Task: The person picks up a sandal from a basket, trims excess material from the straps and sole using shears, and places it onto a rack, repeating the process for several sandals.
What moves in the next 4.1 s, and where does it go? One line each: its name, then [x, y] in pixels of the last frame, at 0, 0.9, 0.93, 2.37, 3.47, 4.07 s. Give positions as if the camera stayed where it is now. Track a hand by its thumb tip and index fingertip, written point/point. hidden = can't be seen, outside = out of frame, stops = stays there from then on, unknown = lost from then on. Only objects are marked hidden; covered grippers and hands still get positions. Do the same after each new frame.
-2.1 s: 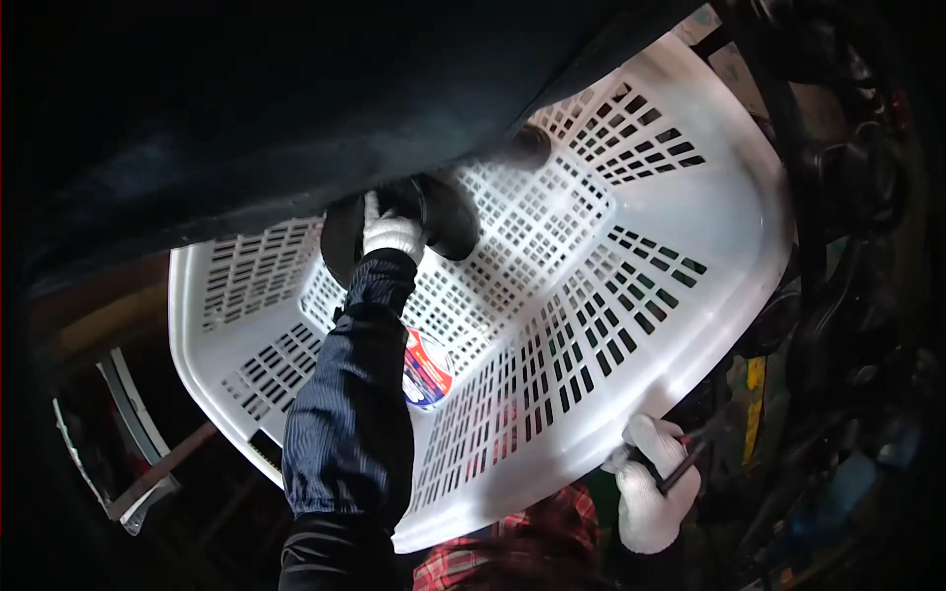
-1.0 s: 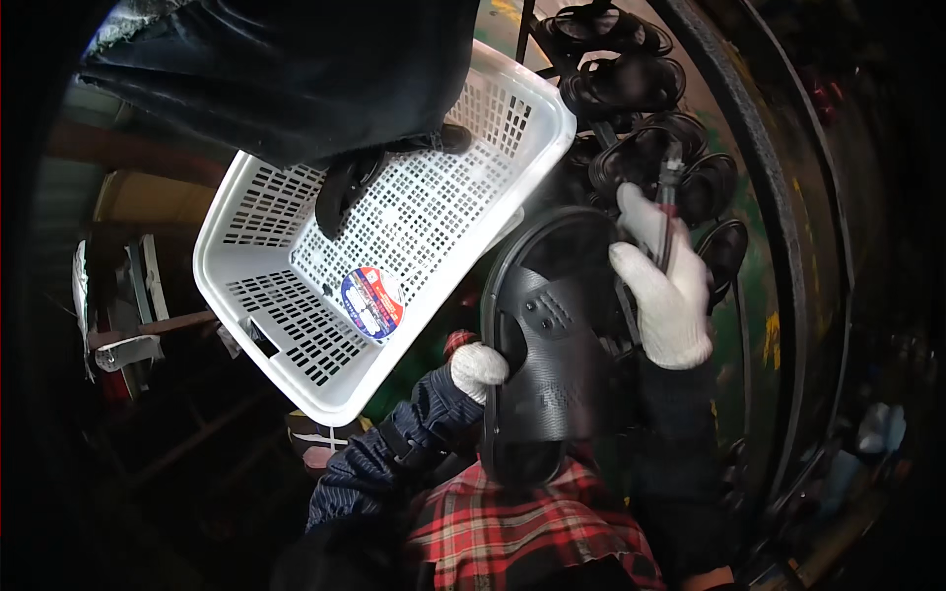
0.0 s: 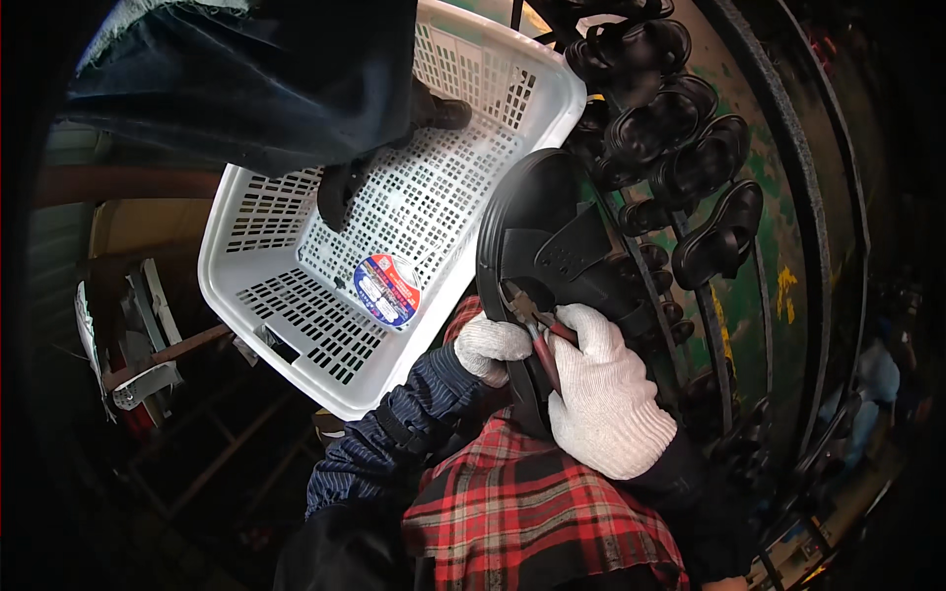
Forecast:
red-handled shears: [538, 325] [618, 323] [617, 324] [763, 375] [480, 198] [518, 177]
black strapped sandal: [554, 281] [540, 276] [547, 271] [578, 106] hidden hidden
black strapped sandal: hidden hidden hidden hidden [408, 132] [446, 173]
left hand: [510, 351]/[538, 296] [498, 270]/[537, 229] [506, 262]/[540, 226] [501, 128]/[512, 138] [406, 136]/[397, 137] [456, 241]/[458, 220]
right hand: [558, 378]/[557, 326] [589, 344]/[579, 313] [586, 336]/[569, 319] [693, 384]/[735, 323] [491, 194]/[485, 181] [469, 203]/[480, 173]

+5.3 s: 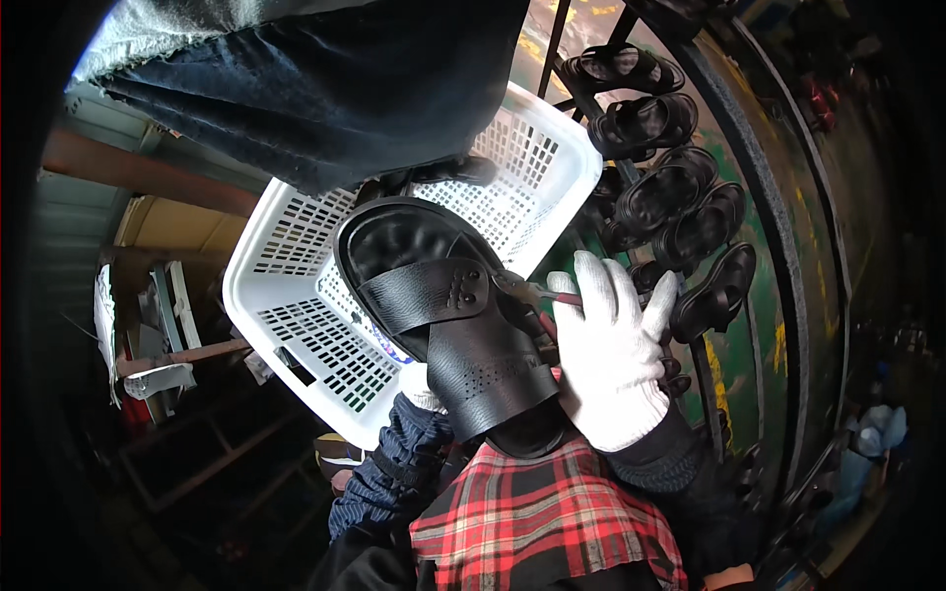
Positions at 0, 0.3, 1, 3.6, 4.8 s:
red-handled shears: [532, 297] [526, 297] [499, 322] [491, 257] hidden
black strapped sandal: hidden hidden hidden [432, 195] [655, 334]
left hand: [427, 303]/[483, 273] [424, 304]/[485, 279] [447, 306]/[479, 271] [433, 215]/[428, 217] [527, 376]/[499, 292]
right hand: [568, 341]/[570, 279] [559, 322]/[565, 295] [525, 363]/[483, 319] [511, 264]/[514, 243] [662, 371]/[600, 353]

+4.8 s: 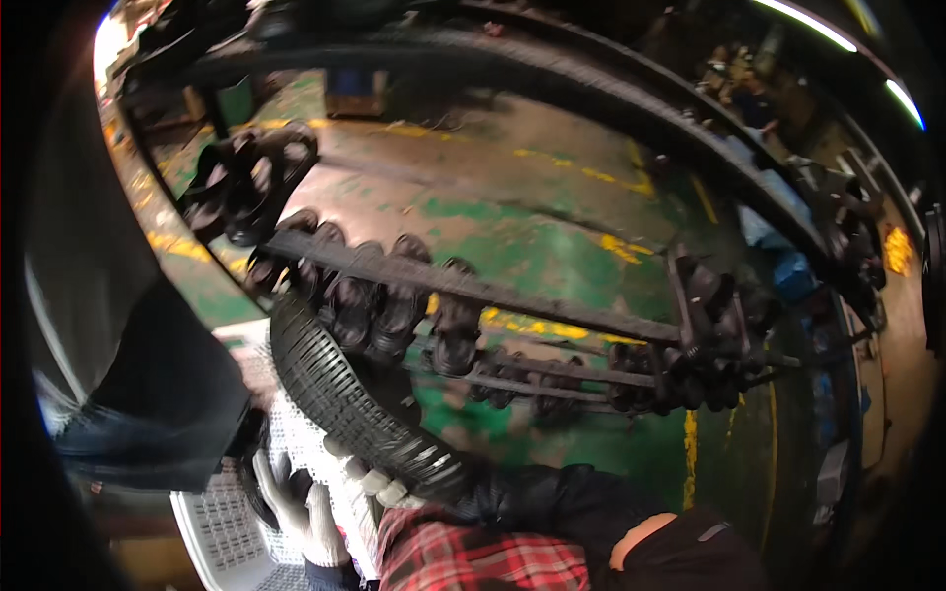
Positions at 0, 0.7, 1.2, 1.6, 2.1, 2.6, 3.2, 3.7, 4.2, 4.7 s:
red-handled shears: hidden hidden [361, 487] [398, 405] hidden hidden [572, 418] [707, 438] [688, 439] [557, 460]
black strapped sandal: [362, 406] [342, 446] [309, 463] [310, 462] [330, 427] [359, 406] [469, 414] [639, 430] [615, 440] [796, 364]
left hand: [314, 492]/[259, 458] [319, 500]/[294, 426] [286, 483]/[296, 436] [261, 468]/[274, 435] [315, 472]/[290, 417] [360, 471]/[296, 392] [436, 484]/[454, 413] [574, 481]/[564, 436] [605, 473]/[598, 439] [628, 467]/[613, 427]
right hand: [394, 421]/[343, 447] [383, 472]/[366, 472] [381, 515]/[342, 495] [396, 478]/[353, 439] [369, 474]/[336, 490] [394, 462]/[380, 480] [537, 462]/[534, 429] [678, 471]/[673, 447] [668, 475]/[657, 450] [796, 390]/[796, 382]

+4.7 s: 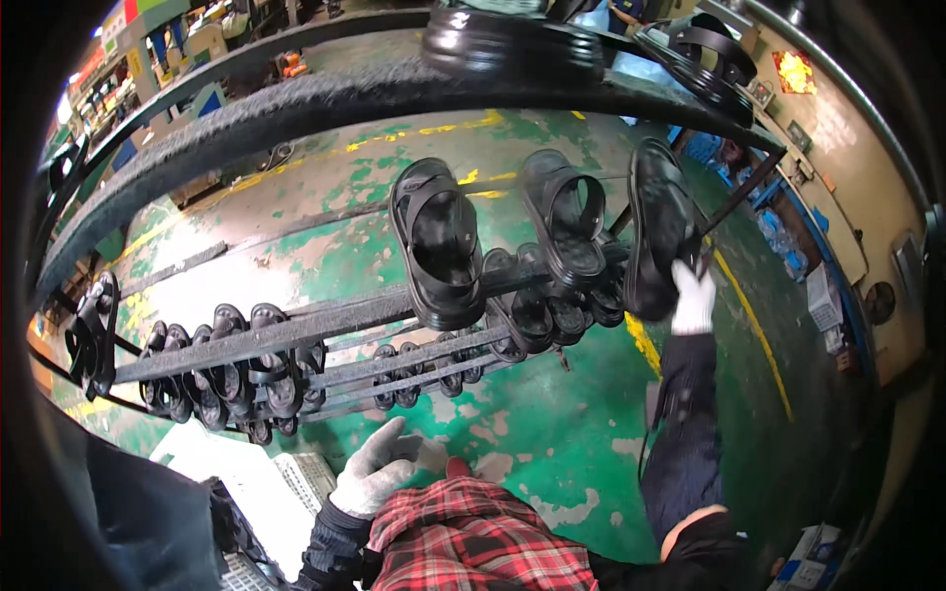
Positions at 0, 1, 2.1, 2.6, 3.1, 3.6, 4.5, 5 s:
red-handled shears: [371, 468] [237, 511] hidden hidden [225, 518] [293, 422] outside [268, 396]
black strapped sandal: [661, 229] hidden hidden hidden [628, 226] [628, 226] [628, 226] hidden
black strapped sandal: hidden [234, 520] [215, 487] [227, 506] [172, 498] [342, 368] [695, 34] hidden
left hand: [405, 468]/[396, 421] [247, 523]/[253, 533] [234, 557]/[219, 543] [221, 525]/[224, 483] [196, 510]/[193, 481] [331, 480]/[332, 391] [239, 447]/[228, 410] [248, 540]/[245, 535]
right hand: [678, 262]/[677, 250] [239, 502]/[229, 498] [230, 488]/[236, 516] [255, 505]/[252, 491] [243, 540]/[225, 527] [457, 479]/[444, 414] [722, 13]/[726, 2] [480, 247]/[490, 248]

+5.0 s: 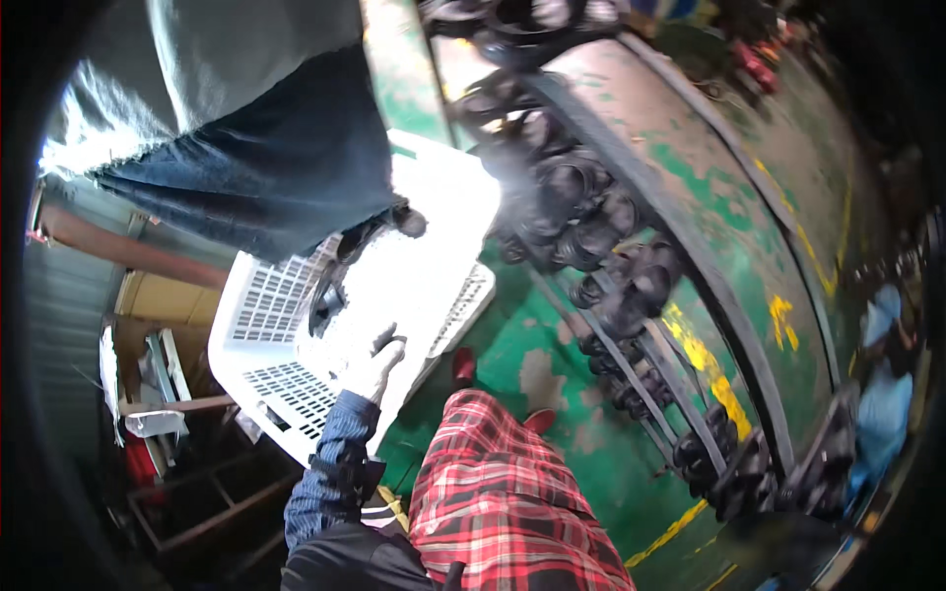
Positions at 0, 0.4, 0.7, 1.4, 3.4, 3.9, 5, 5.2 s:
red-handled shears: [747, 468] [458, 270] [427, 273] [461, 310] [640, 437] hidden [547, 410] [610, 469]
black strapped sandal: hidden hidden [380, 239] [390, 303] [459, 404] [502, 341] [420, 273] [601, 305]
left hand: [399, 345]/[393, 325] [401, 256]/[381, 252] [381, 246]/[367, 244] [365, 362]/[349, 306] [415, 391]/[460, 354] [481, 428]/[430, 313] [422, 340]/[427, 307] [549, 430]/[564, 369]
right hand: [831, 536]/[829, 538] [443, 277]/[450, 271] [434, 277]/[426, 254] [418, 342]/[435, 311] [522, 458]/[512, 435] [518, 397]/[489, 415] [496, 455]/[534, 393] [553, 495]/[623, 431]

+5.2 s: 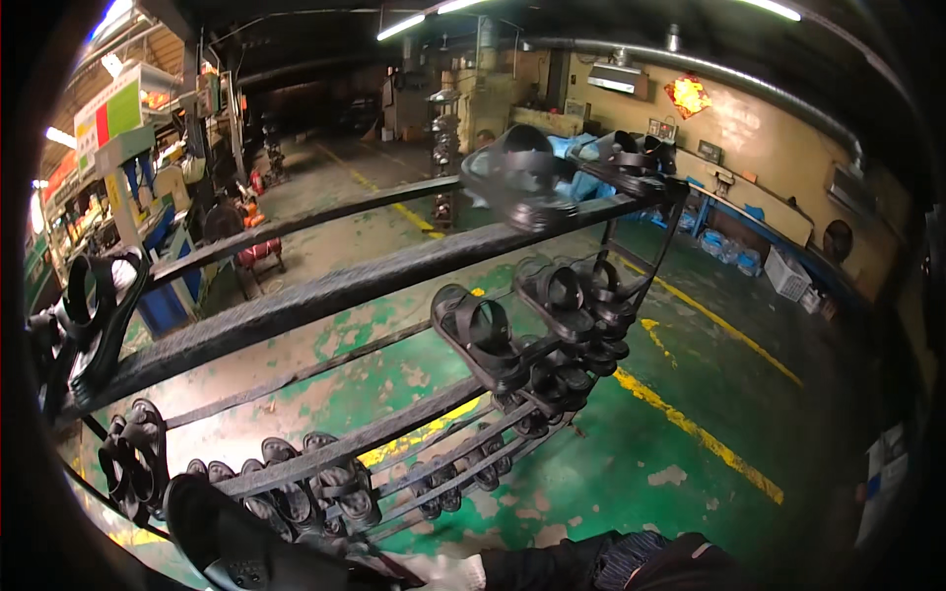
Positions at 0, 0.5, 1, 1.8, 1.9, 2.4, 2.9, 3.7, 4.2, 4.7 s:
red-handled shears: [387, 566] [382, 512] [379, 387] outside outside outside hidden hidden outside hidden
black strapped sandal: [266, 550] [421, 356] hidden hidden hidden hidden hidden hidden hidden hidden
black strapped sandal: hidden hidden hidden hidden outside outside outside outside outside [239, 526]
left hand: outside/[312, 576] [472, 531]/[360, 465] unknown
right hand: outside/[359, 554] [491, 472]/[482, 422] [375, 481]/[340, 394] outside outside outside outside outside outside [254, 548]/[244, 517]

